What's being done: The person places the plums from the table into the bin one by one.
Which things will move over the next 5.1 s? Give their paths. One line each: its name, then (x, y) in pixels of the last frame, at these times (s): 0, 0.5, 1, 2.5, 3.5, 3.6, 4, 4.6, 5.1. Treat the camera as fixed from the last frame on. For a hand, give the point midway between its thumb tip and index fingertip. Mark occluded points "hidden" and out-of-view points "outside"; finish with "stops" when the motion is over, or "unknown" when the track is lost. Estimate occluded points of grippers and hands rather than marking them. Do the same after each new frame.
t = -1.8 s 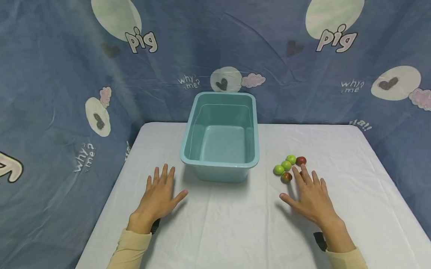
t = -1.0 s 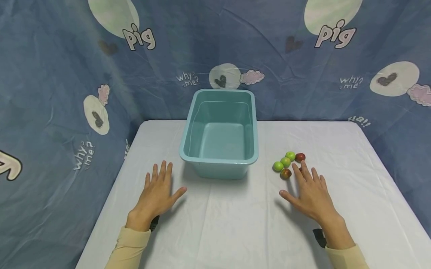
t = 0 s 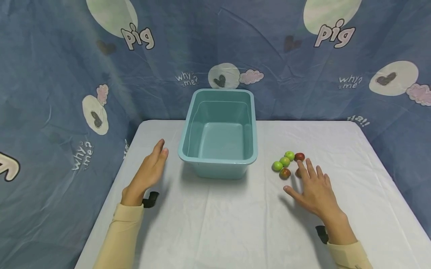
teal plastic bin: (220, 133) (220, 133) (220, 133) (222, 135) (224, 142) (224, 143) (227, 148) (229, 153) (232, 159)
red plum: (298, 173) (298, 173) (298, 173) (301, 173) (304, 166) (304, 164) (306, 161) (301, 155) (293, 151)
left hand: (159, 144) (171, 130) (178, 129) (184, 141) (185, 149) (185, 150) (187, 155) (189, 162) (191, 169)
right hand: (285, 173) (289, 172) (295, 169) (292, 173) (295, 165) (295, 164) (295, 161) (289, 154) (281, 152)

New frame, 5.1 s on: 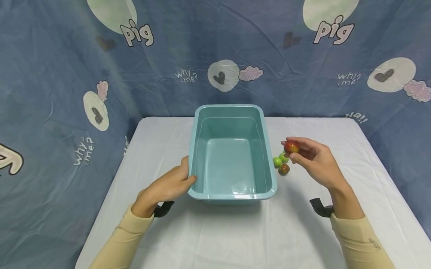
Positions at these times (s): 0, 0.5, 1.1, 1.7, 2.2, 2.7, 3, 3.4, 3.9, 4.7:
red plum: (291, 147) (275, 147) (268, 149) (263, 151) (251, 174) stops
right hand: (280, 148) (265, 148) (257, 149) (253, 151) (256, 151) (262, 148) (268, 146) (274, 144) (281, 142) (291, 141)

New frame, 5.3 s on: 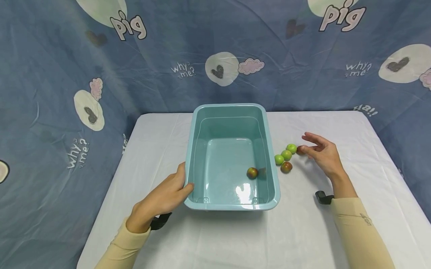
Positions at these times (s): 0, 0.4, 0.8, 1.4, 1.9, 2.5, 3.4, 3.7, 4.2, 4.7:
red plum: (300, 150) (300, 150) (301, 149) (302, 150) (303, 148) (305, 143) (286, 134) (278, 132) (259, 135) (249, 137)
right hand: (295, 140) (295, 141) (294, 144) (295, 148) (296, 145) (297, 139) (282, 129) (276, 128) (263, 129) (255, 131)

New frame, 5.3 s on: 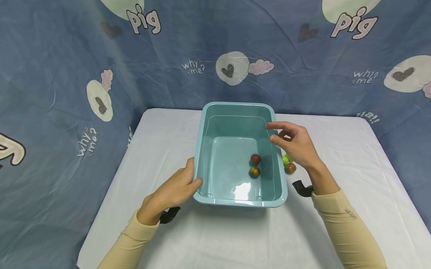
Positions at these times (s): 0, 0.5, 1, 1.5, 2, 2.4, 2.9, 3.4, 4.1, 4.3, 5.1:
right hand: (262, 132) (265, 132) (277, 128) (286, 129) (292, 131) (295, 134) (295, 137) (291, 142) (288, 148) (288, 148) (294, 146)

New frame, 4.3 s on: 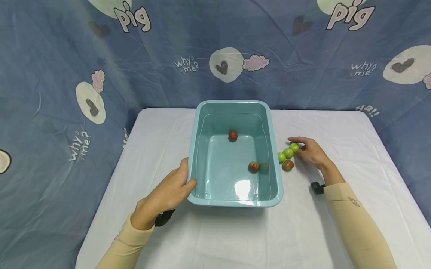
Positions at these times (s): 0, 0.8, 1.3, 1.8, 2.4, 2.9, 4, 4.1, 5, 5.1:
green plum: (294, 147) (299, 144) (301, 137) (299, 132) (286, 130) (273, 129) (244, 159) stops
right hand: (285, 145) (291, 143) (293, 134) (290, 130) (279, 128) (268, 127) (254, 129) (255, 129) (273, 126) (275, 127)

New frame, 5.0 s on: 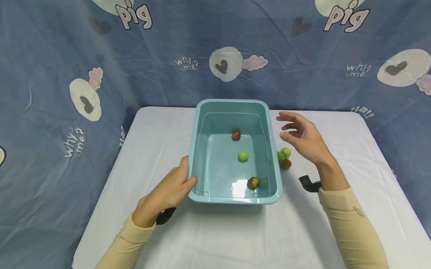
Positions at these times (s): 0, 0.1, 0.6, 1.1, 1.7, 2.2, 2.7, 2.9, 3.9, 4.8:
green plum: (286, 152) (286, 152) (286, 152) (286, 152) (286, 152) (286, 152) (286, 152) (286, 151) (287, 151) (291, 139)
right hand: (273, 124) (274, 125) (279, 128) (282, 134) (282, 140) (280, 144) (278, 148) (277, 149) (278, 150) (281, 137)

